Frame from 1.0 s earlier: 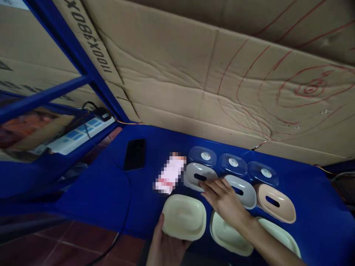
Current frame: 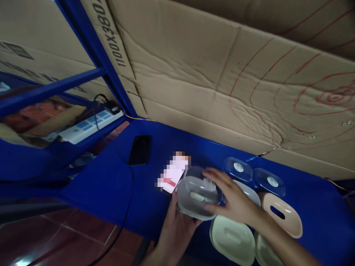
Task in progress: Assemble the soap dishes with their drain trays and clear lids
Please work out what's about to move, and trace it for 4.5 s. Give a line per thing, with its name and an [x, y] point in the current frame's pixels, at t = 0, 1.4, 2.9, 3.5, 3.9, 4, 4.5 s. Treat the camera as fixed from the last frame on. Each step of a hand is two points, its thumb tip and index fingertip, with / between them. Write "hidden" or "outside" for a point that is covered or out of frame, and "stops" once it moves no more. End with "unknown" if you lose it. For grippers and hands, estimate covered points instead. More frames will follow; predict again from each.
cream soap dish base: [232, 239] [230, 240] [204, 210] [211, 205] [224, 203] [227, 203] hidden
gray drain tray: [197, 198] [206, 158] stops
gray drain tray: [248, 194] [248, 194] [206, 213] [213, 207] [225, 203] [228, 203] [229, 206]
clear lid with sticker: [202, 187] [206, 155] stops
clear lid with sticker: [238, 168] [238, 168] [238, 168] [240, 166] [246, 171] [242, 175] [232, 202]
left hand: [179, 194]/[192, 184] [183, 212]/[197, 208] [187, 201]/[198, 197] [196, 194]/[208, 193] [205, 188]/[219, 190] [209, 188]/[223, 191] [207, 190]/[228, 195]
right hand: [208, 198]/[206, 170] [226, 262]/[216, 250] [207, 176]/[206, 152] [235, 173]/[233, 159] [248, 177]/[244, 165] [249, 182]/[243, 171] [241, 230]/[226, 219]

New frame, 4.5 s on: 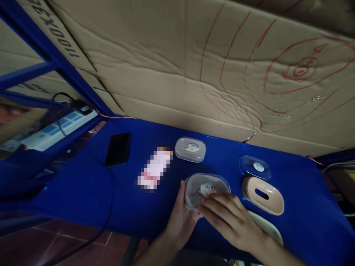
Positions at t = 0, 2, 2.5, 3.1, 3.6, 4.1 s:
cream soap dish base: [267, 229] [238, 220] [206, 200] [209, 197] [205, 196] hidden
gray drain tray: [206, 194] [221, 153] stops
peach drain tray: [263, 195] [263, 195] [263, 195] [208, 200] [205, 199] [210, 201]
clear lid with sticker: [207, 191] [221, 151] stops
clear lid with sticker: [255, 167] [255, 167] [255, 167] [255, 167] [253, 166] [213, 199]
left hand: [186, 182]/[206, 184] [202, 206]/[213, 202] [186, 194]/[202, 190] [190, 192]/[209, 190] [184, 187]/[198, 185] [194, 188]/[213, 187]
right hand: [215, 216]/[201, 207] [229, 241]/[223, 226] [241, 214]/[242, 193] [207, 221]/[206, 196] [247, 175]/[252, 157] [209, 225]/[212, 188]

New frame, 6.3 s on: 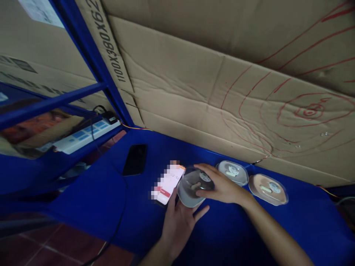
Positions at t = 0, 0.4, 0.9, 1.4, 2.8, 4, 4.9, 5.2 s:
cream soap dish base: hidden [195, 213] [195, 219] [178, 237] [190, 224] stops
gray drain tray: [191, 191] [195, 215] [194, 220] [197, 191] [200, 187] stops
gray drain tray: [232, 174] [232, 174] [232, 174] [232, 174] [234, 206] [241, 197] [237, 198] [237, 198]
clear lid with sticker: [198, 182] [202, 163] stops
clear lid with sticker: [232, 171] [232, 171] [232, 171] [232, 171] [238, 202] [232, 172] stops
left hand: [177, 190]/[189, 180] [179, 204]/[189, 197] [180, 208]/[190, 203] [168, 224]/[178, 219] [213, 206]/[222, 199] [210, 219]/[226, 217] outside [251, 241]/[263, 242]
right hand: [198, 192]/[194, 164] [202, 174]/[197, 153] [199, 254]/[187, 206] [196, 212]/[192, 182] [237, 227]/[236, 181] [241, 218]/[239, 188] [255, 238]/[254, 202] [273, 197]/[271, 173]

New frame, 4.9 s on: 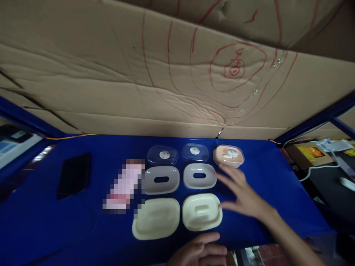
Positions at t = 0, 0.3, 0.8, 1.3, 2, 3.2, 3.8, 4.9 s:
cream soap dish base: [157, 218] [157, 218] [157, 218] [157, 218] [157, 218] [144, 231] [155, 212] hidden
cream soap dish base: hidden hidden [214, 195] [219, 204] [239, 212] [235, 214] stops
gray drain tray: [161, 180] [161, 180] [161, 180] [161, 180] [161, 180] [159, 181] [152, 215] [158, 209]
peach drain tray: [229, 156] [226, 154] [213, 194] [216, 205] [232, 174] stops
clear lid with sticker: [163, 155] [163, 155] [163, 155] [163, 155] [163, 155] [163, 155] [163, 155] [160, 204]
left hand: [200, 243]/[218, 236] [207, 210]/[221, 205] [192, 192]/[200, 181] [192, 193]/[210, 189] unknown
right hand: [217, 204]/[213, 174] [230, 163]/[227, 143] [224, 169]/[224, 145] [227, 240]/[213, 194] [238, 234]/[230, 203] [163, 197]/[156, 189] [156, 239]/[147, 225] [166, 229]/[153, 207]

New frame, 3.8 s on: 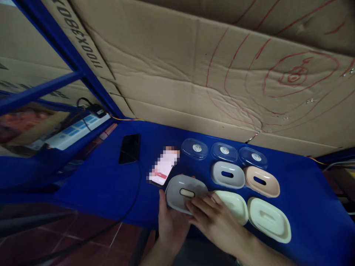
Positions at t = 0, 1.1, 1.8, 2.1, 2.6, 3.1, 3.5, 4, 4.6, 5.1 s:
cream soap dish base: [232, 207] [232, 207] [232, 207] [232, 207] [232, 207] [232, 207] [232, 207] [232, 207] [209, 203] [207, 195]
gray drain tray: [186, 194] [191, 191] [192, 195] [194, 198] [192, 192] [190, 165] [193, 146] stops
gray drain tray: [228, 175] [228, 175] [228, 175] [228, 175] [228, 175] [228, 175] [228, 175] [228, 175] [228, 175] [208, 193]
clear lid with sticker: [195, 149] [193, 188] [193, 193] [195, 197] [193, 191] [191, 163] [193, 145] stops
left hand: [166, 189]/[183, 177] [174, 183]/[193, 177] [172, 187]/[188, 176] [170, 190]/[186, 176] [171, 186]/[185, 174] [174, 162]/[186, 158] [182, 174]/[191, 167] [190, 188]/[197, 183] [192, 192]/[205, 189] [191, 183]/[204, 180]
right hand: [192, 214]/[186, 200] [199, 209]/[193, 186] [197, 215]/[190, 193] [200, 221]/[193, 198] [198, 209]/[191, 182] [193, 177]/[190, 153] [194, 157]/[191, 139] [204, 171]/[201, 151] [211, 228]/[205, 206] [213, 208]/[205, 197]

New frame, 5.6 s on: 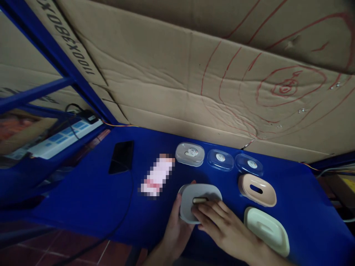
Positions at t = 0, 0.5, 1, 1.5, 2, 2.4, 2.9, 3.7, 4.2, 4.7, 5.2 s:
cream soap dish base: [200, 201] [189, 194] [200, 193] [203, 194] [203, 203] [201, 198] hidden hidden hidden hidden hidden
cream soap dish base: [267, 231] [267, 231] [267, 231] [267, 231] [267, 231] [267, 231] [267, 231] [267, 231] [249, 227] [208, 212] [211, 209]
gray drain tray: [200, 203] [202, 208] [204, 210] [205, 214] [203, 205] [201, 200] [206, 205] [219, 161] stops
peach drain tray: [257, 190] [257, 190] [257, 190] [257, 190] [257, 190] [257, 190] [257, 190] [257, 190] [257, 190] [257, 189] [211, 210]
clear lid with sticker: [221, 159] [221, 159] [221, 159] [221, 159] [221, 159] [220, 161] [206, 200] [219, 158] stops
left hand: [181, 192]/[193, 184] [184, 200]/[195, 187] [185, 201]/[201, 191] [185, 200]/[203, 195] [186, 195]/[195, 190] [185, 192]/[193, 187] [188, 189]/[204, 188] [194, 197]/[209, 193] [206, 210]/[217, 204] [195, 196]/[205, 191] [194, 195]/[206, 189]
right hand: [201, 225]/[192, 210] [198, 234]/[196, 209] [208, 228]/[195, 220] [214, 233]/[196, 225] [212, 188]/[209, 165] [217, 171]/[216, 156] [209, 219]/[199, 196] [223, 182]/[221, 157] [248, 242]/[243, 225] [248, 202]/[244, 187] [232, 203]/[227, 184]

